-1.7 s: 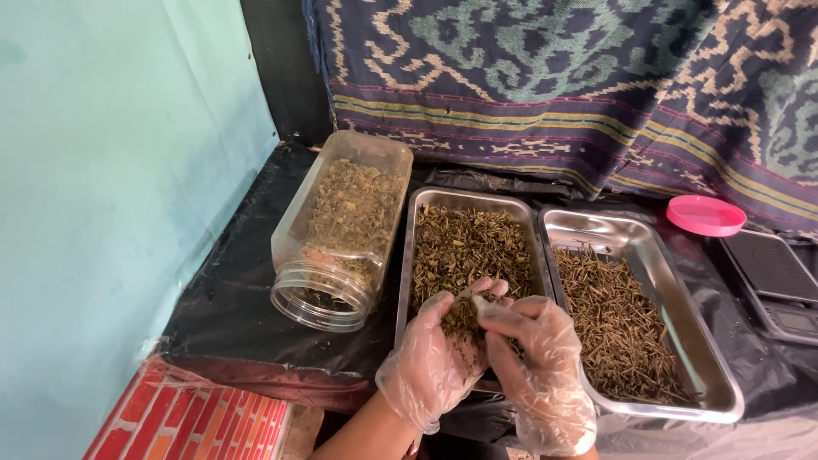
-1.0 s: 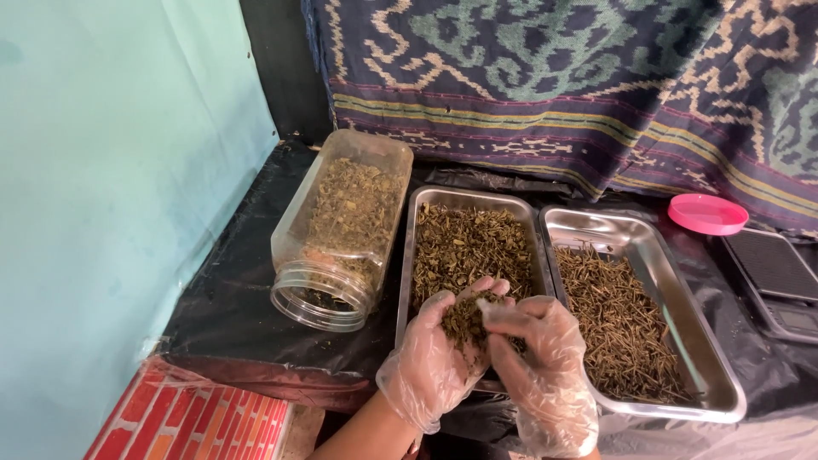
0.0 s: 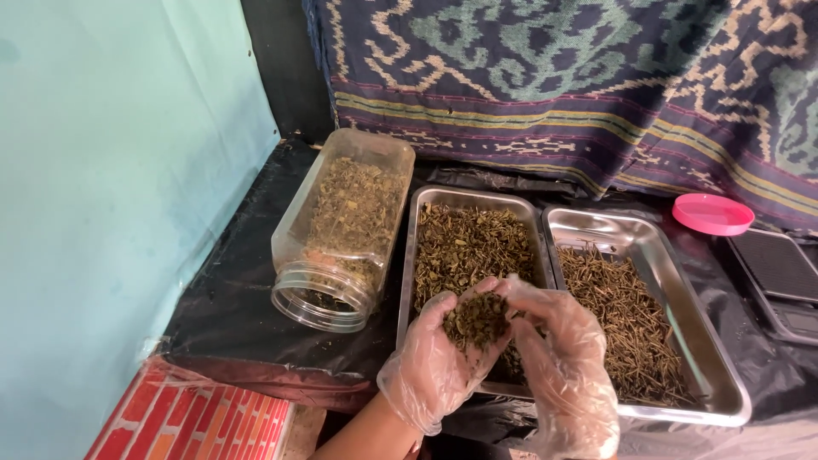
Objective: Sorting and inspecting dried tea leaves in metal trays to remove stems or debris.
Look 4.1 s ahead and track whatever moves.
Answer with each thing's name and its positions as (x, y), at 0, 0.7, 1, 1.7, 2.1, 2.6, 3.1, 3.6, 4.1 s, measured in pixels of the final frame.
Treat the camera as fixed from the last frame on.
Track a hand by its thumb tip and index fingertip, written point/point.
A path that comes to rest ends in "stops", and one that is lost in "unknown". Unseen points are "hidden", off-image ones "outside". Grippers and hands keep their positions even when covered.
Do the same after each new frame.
handful of dried tea leaves: (476, 319) (461, 325) (460, 329) (476, 323) (479, 323) (479, 322) (471, 323) stops
left hand: (457, 292)/(491, 286) (457, 293)/(472, 296) (457, 297)/(477, 299) (455, 292)/(479, 290) (456, 294)/(492, 288) (461, 296)/(497, 284) (456, 295)/(493, 285) (455, 293)/(485, 290) (459, 292)/(482, 287)
right hand: (517, 321)/(504, 301) (485, 322)/(475, 300) (485, 333)/(469, 308) (501, 311)/(505, 304) (525, 308)/(525, 300) (593, 330)/(607, 299) (496, 343)/(483, 298) (522, 314)/(500, 279) (500, 325)/(488, 306)

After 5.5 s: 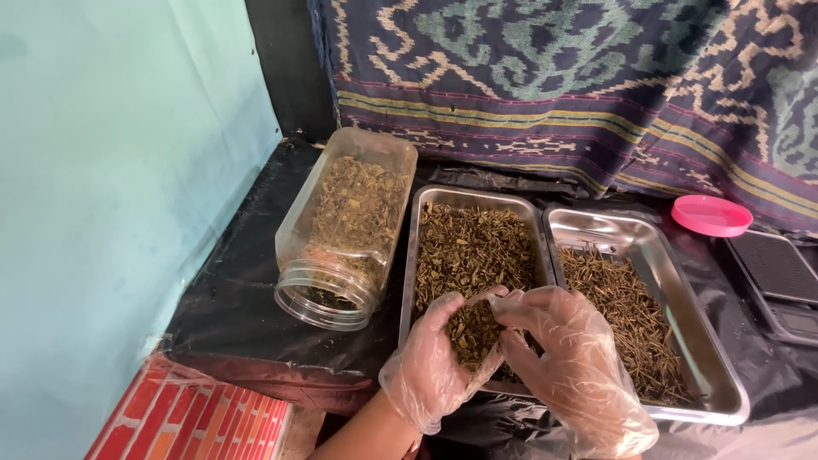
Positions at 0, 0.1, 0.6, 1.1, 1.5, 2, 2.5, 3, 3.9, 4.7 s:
left hand: (459, 294)/(500, 292) (459, 293)/(494, 292) (461, 296)/(467, 296) (463, 296)/(504, 295) (462, 295)/(504, 294) (459, 294)/(500, 291) (460, 293)/(469, 295) (459, 293)/(487, 295) (452, 283)/(465, 284) (324, 321)/(321, 347)
right hand: (506, 336)/(501, 314) (504, 336)/(498, 312) (507, 321)/(498, 304) (569, 325)/(568, 308) (526, 337)/(526, 314) (488, 332)/(481, 313) (509, 310)/(504, 310) (510, 323)/(503, 320) (507, 356)/(511, 353) (502, 357)/(520, 385)

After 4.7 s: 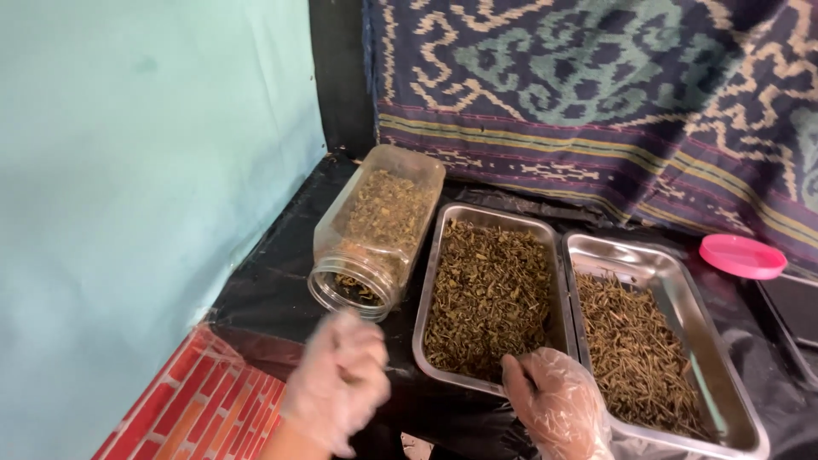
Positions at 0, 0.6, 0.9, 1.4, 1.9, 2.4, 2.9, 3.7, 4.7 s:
left hand: (346, 307)/(342, 328) (369, 205)/(382, 207) (399, 196)/(410, 194) (366, 192)/(376, 216) (367, 252)/(365, 240) (396, 324)/(387, 295) (505, 277)/(495, 275) (453, 249)/(455, 242) (454, 261)/(459, 255)
right hand: (508, 362)/(524, 392) (504, 359)/(524, 394) (504, 359)/(525, 397) (504, 359)/(527, 394) (504, 359)/(526, 392) (506, 358)/(528, 391) (503, 359)/(528, 392) (492, 329)/(512, 288) (494, 330)/(478, 282)

